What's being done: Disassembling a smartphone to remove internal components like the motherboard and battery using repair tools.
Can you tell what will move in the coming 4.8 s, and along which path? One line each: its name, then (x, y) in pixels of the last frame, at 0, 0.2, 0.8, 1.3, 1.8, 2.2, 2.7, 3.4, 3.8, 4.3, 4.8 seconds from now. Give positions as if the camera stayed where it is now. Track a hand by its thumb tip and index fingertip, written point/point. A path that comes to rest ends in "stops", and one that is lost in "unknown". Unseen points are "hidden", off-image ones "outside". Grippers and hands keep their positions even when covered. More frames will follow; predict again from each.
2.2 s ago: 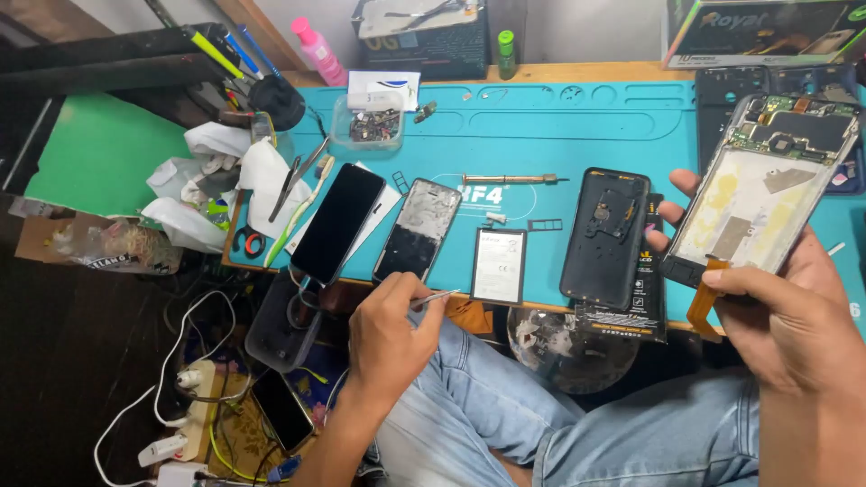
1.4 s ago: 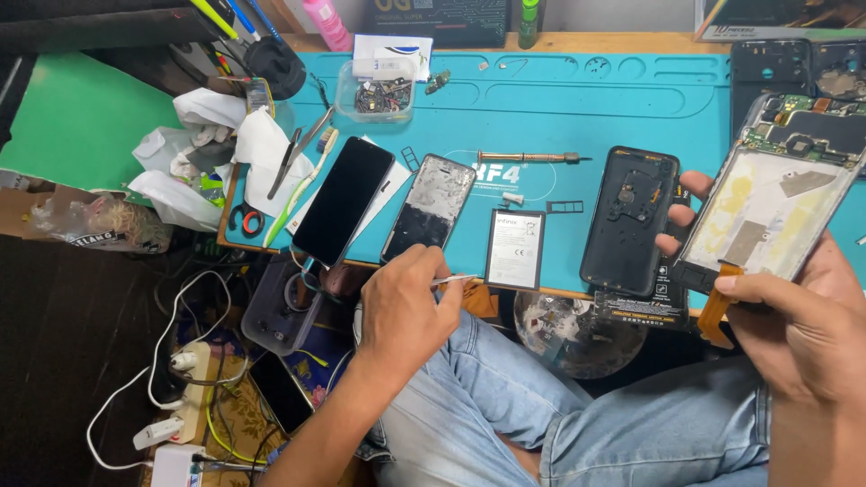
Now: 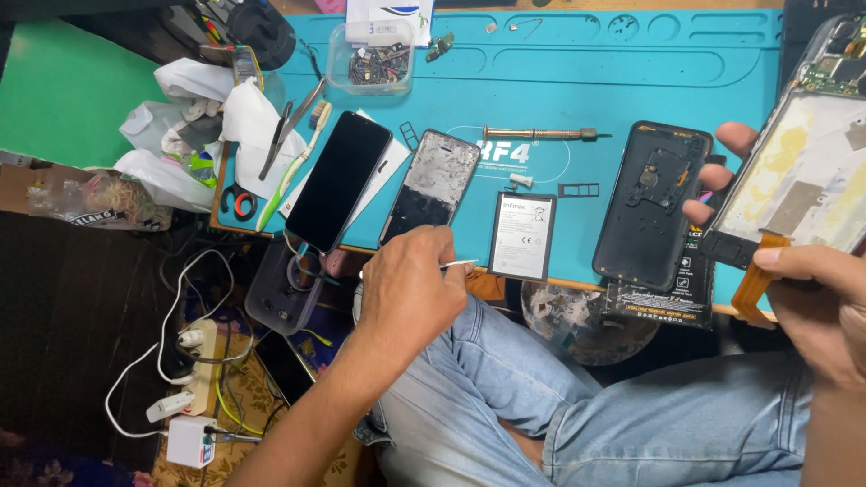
opened smartphone with exposed motherboard: (805, 156) (829, 135) (865, 163) outside outside outside outside (863, 168) (839, 171) stops
silver tweezers: (451, 264) (454, 265) (734, 231) (777, 233) (773, 230) (791, 234) (783, 250) (783, 247) (774, 245) stops
left hand: (459, 267)/(444, 273) (468, 266)/(450, 270) (730, 237)/(728, 234) (775, 238)/(769, 231) (771, 236)/(763, 231) (776, 239)/(771, 242) (768, 256)/(749, 268) (770, 257)/(761, 258) (766, 255)/(755, 261) (774, 252)/(754, 258) (782, 250)/(760, 260)
right hand: (759, 252)/(749, 165) (786, 236)/(775, 134) (833, 250)/(816, 130) (833, 252)/(837, 121) (845, 251)/(845, 119) (863, 251)/(815, 143) outside/(826, 132) outside/(817, 132) outside/(797, 137) outside/(798, 134) outside/(805, 131)

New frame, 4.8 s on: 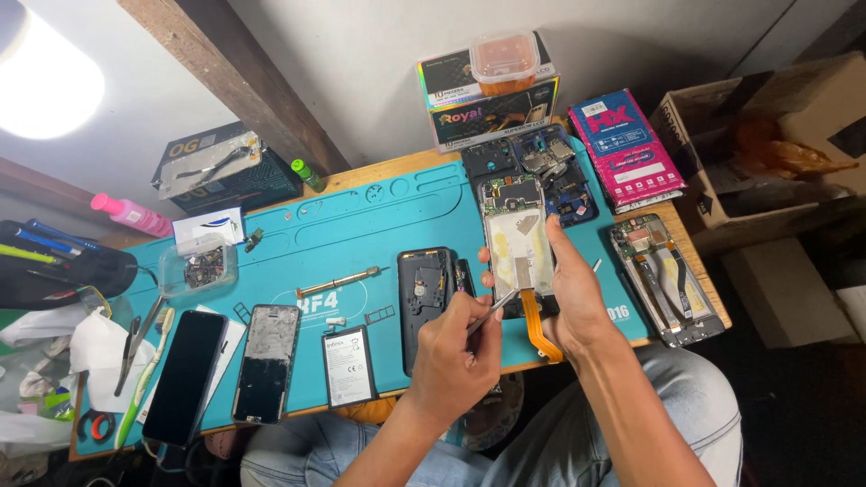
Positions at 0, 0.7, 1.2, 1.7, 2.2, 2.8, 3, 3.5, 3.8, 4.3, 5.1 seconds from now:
opened smartphone with exposed motherboard: (518, 246) (525, 247) (547, 235) (515, 249) (513, 262) (504, 267) (503, 267) (507, 275) (507, 276) (513, 273) (515, 277)
silver tweezers: (491, 311) (496, 307) (438, 311) (370, 219) (365, 231) stops
left hand: (498, 316)/(483, 329) (500, 308)/(493, 328) (442, 319)/(434, 331) (364, 228)/(373, 214) (466, 341)/(457, 307) (502, 295)/(486, 271) (501, 287)/(488, 262) (502, 297)/(491, 268) (502, 294)/(496, 270) (511, 295)/(504, 272) (514, 298)/(511, 278)
right hand: (552, 214)/(492, 229) (553, 206)/(503, 231) (590, 211)/(519, 213) (553, 228)/(486, 229) (549, 234)/(483, 236) (539, 243)/(487, 244) (540, 244)/(484, 243) (544, 248)/(502, 233) (533, 254)/(509, 225) (542, 245)/(517, 227) (540, 245)/(516, 244)

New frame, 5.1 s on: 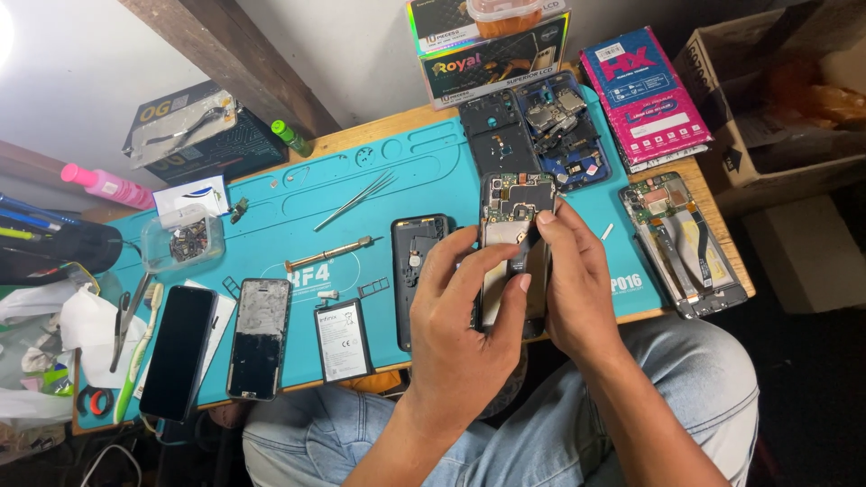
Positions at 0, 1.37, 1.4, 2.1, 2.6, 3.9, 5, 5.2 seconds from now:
opened smartphone with exposed motherboard: (516, 249) (482, 262) (478, 267) (489, 256) (470, 250) (456, 255) (453, 256) (446, 265)
Infinix battery with white label: (342, 341) (342, 341) (342, 341) (343, 338) (339, 341) (348, 322) (436, 286) (445, 284)
left hand: (513, 273)/(510, 250) (356, 342)/(333, 319) (356, 338)/(339, 317) (361, 344)/(316, 321) (330, 345)/(337, 338) (322, 291)/(386, 277) (417, 299)/(418, 268) (428, 293)/(423, 262)
right hand: (544, 212)/(517, 211) (508, 242)/(496, 210) (504, 246)/(491, 215) (521, 230)/(505, 211) (505, 253)/(500, 215) (477, 283)/(477, 202) (489, 268)/(471, 209) (474, 276)/(462, 212)

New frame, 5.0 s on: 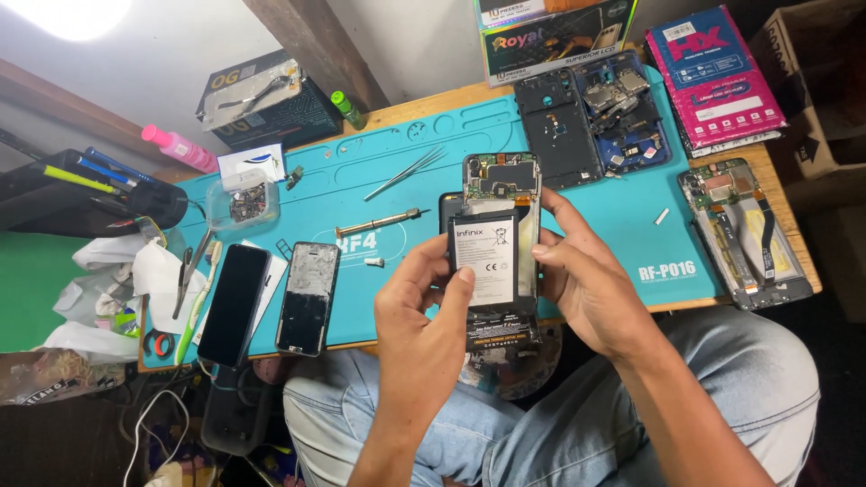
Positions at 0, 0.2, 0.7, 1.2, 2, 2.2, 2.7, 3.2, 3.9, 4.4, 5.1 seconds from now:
opened smartphone with exposed motherboard: (501, 233) (494, 240) (503, 239) (507, 242) (508, 253) (518, 267) (532, 268) (529, 269) (521, 264) (518, 268) (535, 272)
Infinix battery with white label: (484, 258) (493, 257) (504, 252) (510, 257) (512, 273) (521, 288) (533, 291) (531, 292) (522, 288) (520, 292) (537, 296)
left hand: (465, 269)/(467, 240) (476, 264)/(473, 234) (485, 261)/(469, 229) (485, 274)/(474, 248) (479, 260)/(467, 243) (485, 259)/(484, 244) (505, 264)/(501, 247) (503, 257)/(494, 239) (488, 257)/(492, 247) (486, 258)/(489, 256) (503, 264)/(495, 247)
right hand: (538, 246)/(521, 188) (522, 252)/(512, 190) (516, 252)/(525, 183) (521, 254)/(529, 185) (525, 247)/(520, 207) (529, 241)/(532, 232) (525, 244)/(528, 223) (524, 240)/(531, 224) (512, 250)/(527, 225) (510, 255)/(520, 229) (526, 236)/(536, 227)

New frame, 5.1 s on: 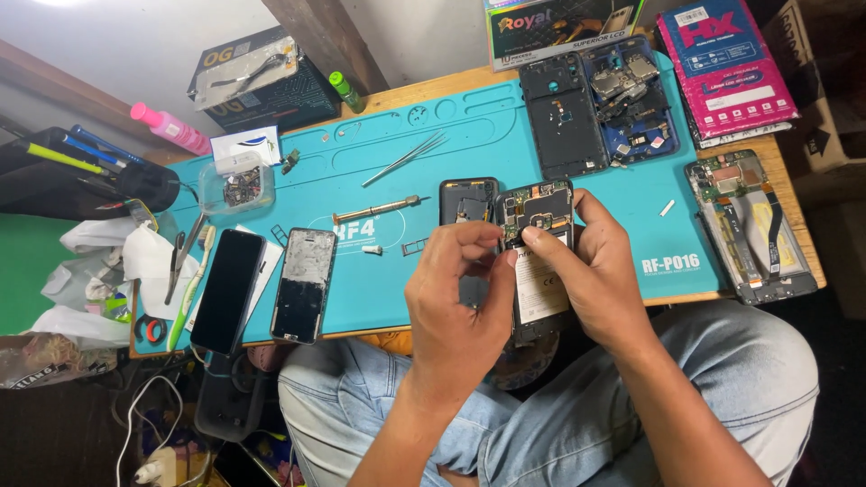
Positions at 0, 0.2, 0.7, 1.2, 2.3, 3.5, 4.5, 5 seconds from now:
opened smartphone with exposed motherboard: (539, 261) (539, 261) (539, 260) (542, 261) (514, 249) (567, 210) (543, 217) (545, 217)
Infinix battery with white label: (540, 285) (540, 285) (541, 284) (545, 290) (513, 264) (564, 222) (541, 242) (544, 236)
black motherboard cover with QR sticker: (472, 212) (472, 212) (472, 212) (472, 212) (472, 212) (465, 202) (527, 210) (529, 210)
left hand: (506, 252)/(499, 234) (504, 249)/(498, 230) (505, 251)/(491, 222) (513, 257)/(497, 212) (481, 246)/(549, 237) (464, 215)/(456, 203) unknown
right hand: (529, 224)/(540, 215) (526, 225)/(539, 214) (531, 222)/(540, 209) (530, 231)/(542, 215) (536, 240)/(522, 205) (588, 193)/(607, 147) (560, 215)/(553, 219) (567, 215)/(560, 220)

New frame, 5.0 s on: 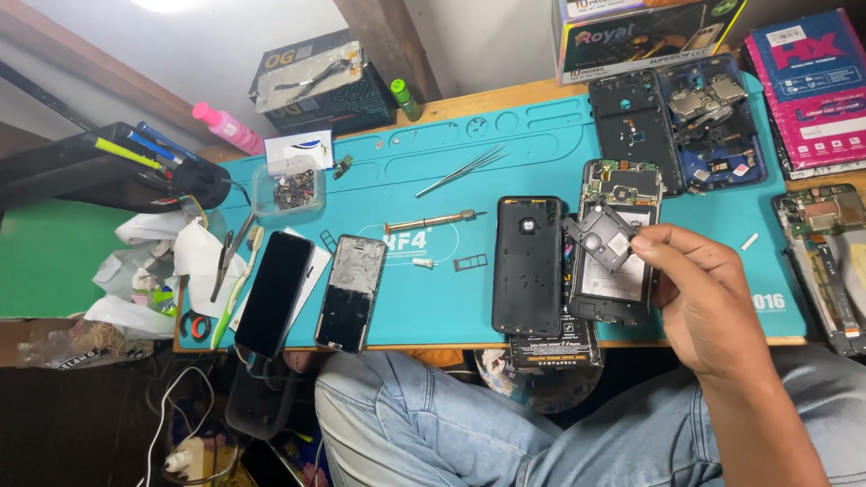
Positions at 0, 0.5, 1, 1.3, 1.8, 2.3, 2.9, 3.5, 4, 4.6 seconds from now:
opened smartphone with exposed motherboard: (616, 243) (592, 263) (589, 285) (593, 289) (592, 296) (580, 307) (593, 303) (583, 308) (584, 308) (592, 311)
Infinix battery with white label: (613, 264) (590, 275) (590, 304) (589, 310) (589, 317) (585, 328) (598, 323) (590, 329) stops
black motherboard cover with QR sticker: (602, 237) (574, 296) (580, 238) (582, 240) (582, 246) (572, 259) (585, 247) (572, 253) stops
right hand: (641, 244)/(633, 249) (601, 271)/(600, 287) (606, 262)/(592, 218) (611, 252)/(590, 241) (606, 251)/(590, 247) (590, 262)/(573, 265) (610, 249)/(600, 264) (598, 258)/(590, 271) (600, 260)/(591, 268) (595, 263)/(574, 252)

